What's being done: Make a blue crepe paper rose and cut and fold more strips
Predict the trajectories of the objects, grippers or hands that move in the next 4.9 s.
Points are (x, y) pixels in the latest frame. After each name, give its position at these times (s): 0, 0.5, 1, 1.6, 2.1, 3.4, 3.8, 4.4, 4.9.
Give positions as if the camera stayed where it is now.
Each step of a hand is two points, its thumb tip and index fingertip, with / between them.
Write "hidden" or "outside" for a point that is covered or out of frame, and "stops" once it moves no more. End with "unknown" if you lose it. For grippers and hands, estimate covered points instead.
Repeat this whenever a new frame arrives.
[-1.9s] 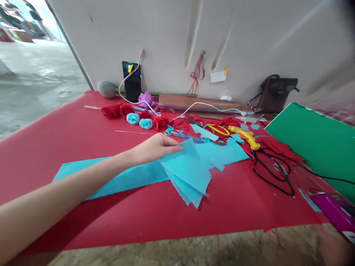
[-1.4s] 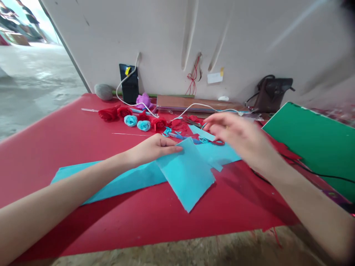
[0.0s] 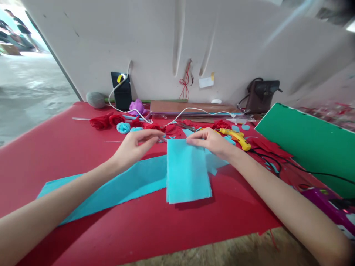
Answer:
small folded blue crepe paper piece: (187, 171) (181, 164) (184, 165) (186, 159) (181, 158) (177, 157) stops
left hand: (161, 141)/(166, 138) (175, 175)/(188, 172) (180, 183)/(191, 179) (178, 180)/(185, 178) (180, 159)/(179, 162) unknown
right hand: (185, 143)/(183, 146) (185, 141)/(183, 142) (183, 145)/(182, 146) (188, 137)/(188, 138) (180, 149)/(178, 150) stops

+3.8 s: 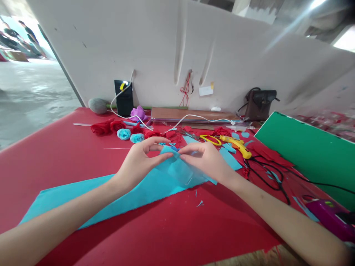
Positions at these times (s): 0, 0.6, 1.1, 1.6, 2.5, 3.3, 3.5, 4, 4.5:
small folded blue crepe paper piece: (179, 166) (179, 167) (179, 167) (176, 158) (175, 155) (175, 156) (175, 156) (175, 158) (177, 166)
left hand: (174, 153)/(170, 144) (174, 156)/(174, 152) (174, 155)/(173, 151) (168, 145)/(165, 142) (168, 144)/(165, 141) (168, 144)/(165, 141) (168, 145)/(166, 142) (167, 147)/(168, 144) (172, 153)/(173, 151)
right hand: (181, 156)/(176, 156) (183, 158)/(177, 157) (183, 156)/(177, 156) (192, 138)/(187, 144) (189, 148)/(186, 146) (189, 146)/(186, 146) (189, 146)/(186, 146) (190, 146)/(187, 147) (182, 155)/(177, 155)

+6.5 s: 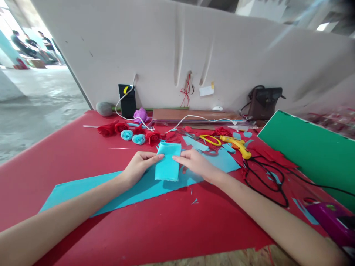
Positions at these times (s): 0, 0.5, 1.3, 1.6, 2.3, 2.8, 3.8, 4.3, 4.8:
small folded blue crepe paper piece: (168, 161) (168, 170) (169, 193) (169, 191) (168, 189) (172, 183) (180, 159) (179, 157) (174, 168)
left hand: (165, 157)/(166, 164) (166, 162)/(158, 173) (170, 181)/(159, 188) (171, 179)/(159, 186) (170, 176)/(154, 183) (169, 173)/(151, 180) (167, 162)/(163, 178) (167, 160)/(161, 175) (168, 162)/(165, 173)
right hand: (170, 159)/(179, 167) (177, 154)/(175, 152) (167, 177)/(172, 180) (166, 175)/(171, 178) (167, 169)/(169, 174) (172, 164)/(171, 167) (178, 146)/(186, 151) (177, 144)/(187, 148) (171, 153)/(175, 156)

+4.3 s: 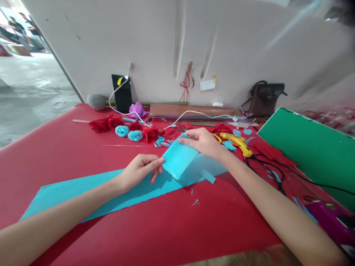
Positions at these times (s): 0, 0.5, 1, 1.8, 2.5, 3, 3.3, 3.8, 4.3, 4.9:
small folded blue crepe paper piece: (179, 157) (174, 168) (169, 151) (172, 147) (171, 153) (168, 154) (169, 164) (175, 141) (175, 135) (177, 136)
left hand: (166, 160)/(160, 175) (168, 162)/(164, 173) (160, 154)/(151, 166) (162, 158)/(163, 149) (162, 157)/(163, 142) (162, 160)/(155, 131) (164, 156)/(162, 144) (160, 151)/(160, 146) (164, 161)/(166, 166) (166, 168)/(171, 169)
right hand: (177, 142)/(188, 146) (170, 152)/(175, 156) (166, 164)/(175, 164) (167, 157)/(176, 158) (167, 167)/(173, 165) (169, 165)/(175, 164) (176, 171)/(179, 171) (187, 135)/(191, 134) (176, 141)/(177, 143) (208, 181)/(207, 175)

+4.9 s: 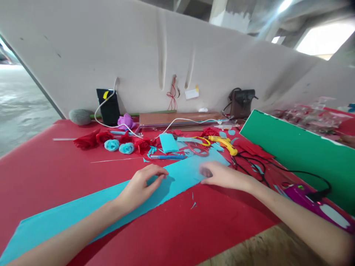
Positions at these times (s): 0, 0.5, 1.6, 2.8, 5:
long blue crepe paper sheet: (136, 211) (136, 211) (129, 213) (126, 201) (139, 214)
small rectangular blue paper scrap: (204, 174) (197, 151) hidden hidden hidden
left hand: (163, 176)/(167, 177) (168, 192)/(177, 184) (168, 265)/(173, 252) (149, 221)/(157, 216) (126, 180)/(127, 180)
right hand: (203, 183)/(202, 177) (197, 153)/(196, 153) (192, 218)/(189, 205) (197, 206)/(194, 206) (184, 167)/(182, 172)

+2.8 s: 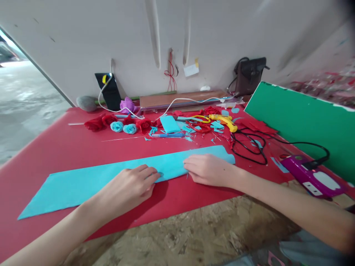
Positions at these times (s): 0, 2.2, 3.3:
long blue crepe paper sheet: (130, 168) (142, 181) (143, 162)
left hand: (150, 181)/(157, 179) (129, 153)/(131, 153) (159, 180)/(174, 177)
right hand: (190, 172)/(189, 173) (181, 142)/(179, 147) (201, 167)/(193, 161)

